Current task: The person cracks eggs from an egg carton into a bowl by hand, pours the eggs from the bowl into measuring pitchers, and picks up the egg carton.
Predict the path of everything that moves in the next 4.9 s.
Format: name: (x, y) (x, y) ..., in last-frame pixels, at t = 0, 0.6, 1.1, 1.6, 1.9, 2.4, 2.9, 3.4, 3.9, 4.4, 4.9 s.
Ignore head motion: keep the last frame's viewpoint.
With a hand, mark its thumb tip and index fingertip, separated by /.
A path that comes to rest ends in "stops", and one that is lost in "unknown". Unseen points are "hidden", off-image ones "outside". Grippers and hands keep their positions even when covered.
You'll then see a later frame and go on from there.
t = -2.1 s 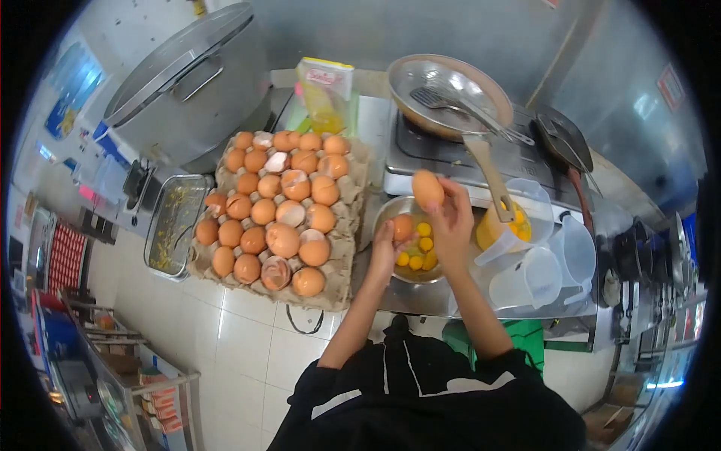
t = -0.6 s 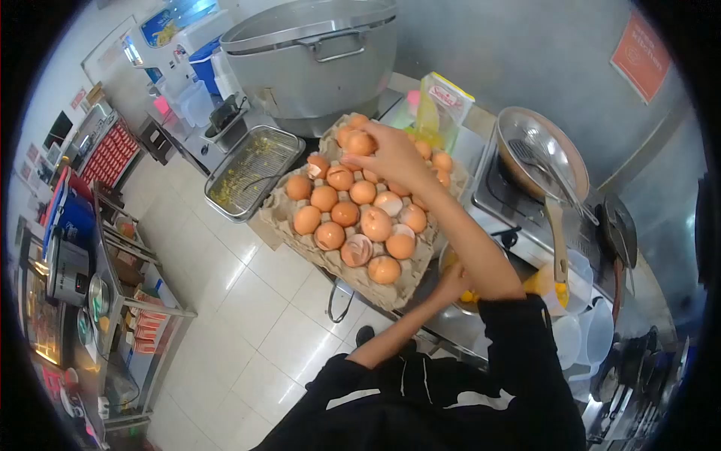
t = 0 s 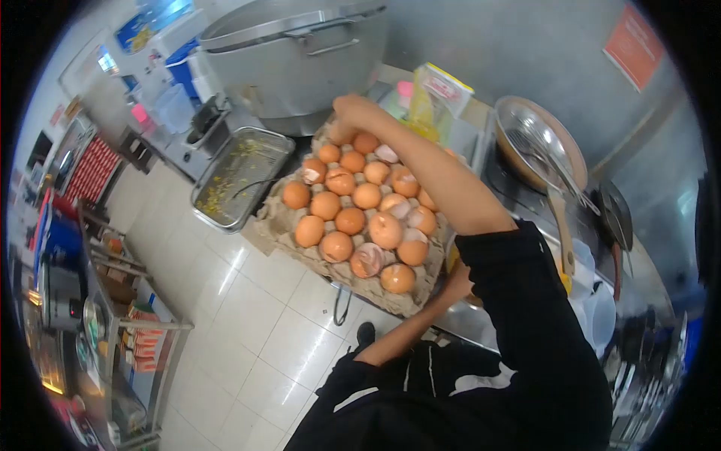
brown egg: hidden (485, 257) (488, 263) (487, 268) (472, 256) (474, 262) (479, 258) (483, 254) (485, 259) (497, 265) (513, 286)
brown egg: hidden (513, 262) (507, 271) (503, 269) (508, 249) (346, 115) hidden hidden hidden hidden hidden
brown egg: hidden hidden hidden hidden hidden hidden (361, 108) (482, 144) (500, 273) (495, 266) (473, 235)
left hand: (479, 263)/(482, 255) (486, 248)/(489, 247) (504, 273)/(499, 260) (494, 271)/(497, 256) (488, 254)/(481, 238) (481, 269)/(478, 255) (481, 266)/(480, 240) (476, 247)/(484, 247) (489, 255)/(487, 251) (494, 274)/(501, 258) (496, 229)/(489, 220)
right hand: (340, 136)/(344, 122) (508, 266)/(520, 257) (512, 271)/(505, 264) (504, 285)/(509, 257) (501, 259)/(506, 240) (338, 122)/(346, 101) (351, 112)/(356, 101) (483, 157)/(491, 130) (519, 269)/(520, 256) (500, 277)/(504, 252) (496, 287)/(523, 234)

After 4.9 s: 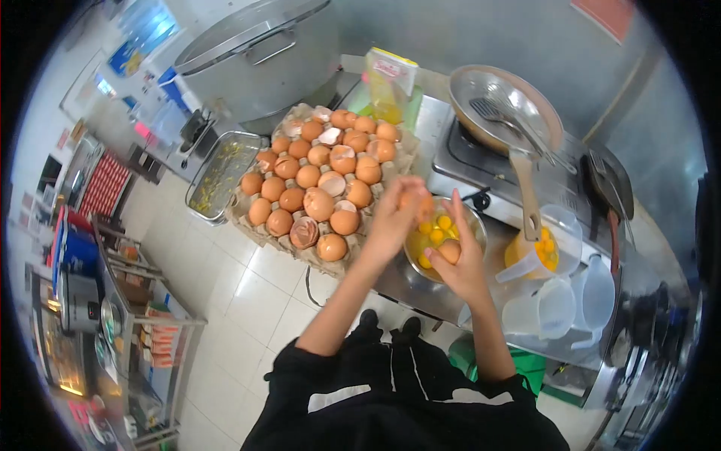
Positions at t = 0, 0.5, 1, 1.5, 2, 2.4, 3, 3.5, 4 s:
brown egg: (448, 251) (411, 264) (406, 264) (401, 263) (431, 299) (472, 298) (476, 270) (454, 245) (458, 244)
brown egg: (302, 116) (302, 116) (302, 116) (254, 206) (291, 127) stops
brown egg: (418, 204) (306, 112) stops
left hand: (421, 191)/(419, 185) (286, 72)/(303, 84) (249, 186)/(257, 170) (251, 213)/(258, 199) (291, 125)/(286, 107) (388, 323)/(407, 306) (416, 276)/(426, 264) (455, 246)/(461, 231) (457, 251)/(459, 232)
right hand: (428, 253)/(456, 195) (388, 255)/(413, 219) (422, 244)/(451, 226) (392, 245)/(420, 222) (445, 299)/(435, 285) (476, 298)/(479, 292) (475, 278)/(491, 260) (468, 240)/(459, 235) (456, 249)/(463, 234)

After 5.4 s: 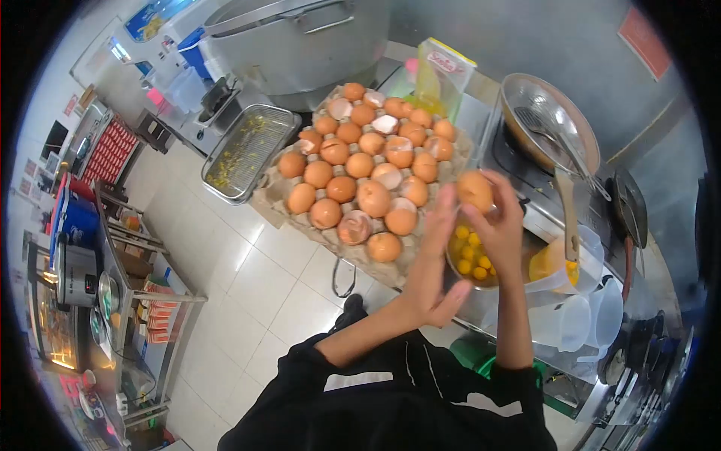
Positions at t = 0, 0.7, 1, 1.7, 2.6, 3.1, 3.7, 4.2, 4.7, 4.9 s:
steel mixing bowl: (475, 250) (475, 250) (482, 244) (527, 359) (644, 339) (646, 321) (651, 343) (474, 275) (472, 268) (472, 268)
brown egg: (474, 191) (276, 188) stops
left hand: (470, 283)/(447, 209) (262, 202)/(257, 165) (253, 230)/(248, 178) (343, 319)/(335, 267) (465, 372)/(469, 343) (451, 376)/(448, 344) (302, 310)/(270, 280) (233, 147)/(247, 137) (287, 139)/(305, 141) (286, 141)/(306, 139)
right hand: (463, 207)/(478, 173) (486, 280)/(506, 286) (477, 269)/(467, 267) (520, 397)/(513, 388) (639, 369)/(650, 352) (643, 361)/(664, 345) (629, 387)/(627, 382) (478, 310)/(471, 311) (439, 215)/(437, 226) (423, 211)/(438, 212)

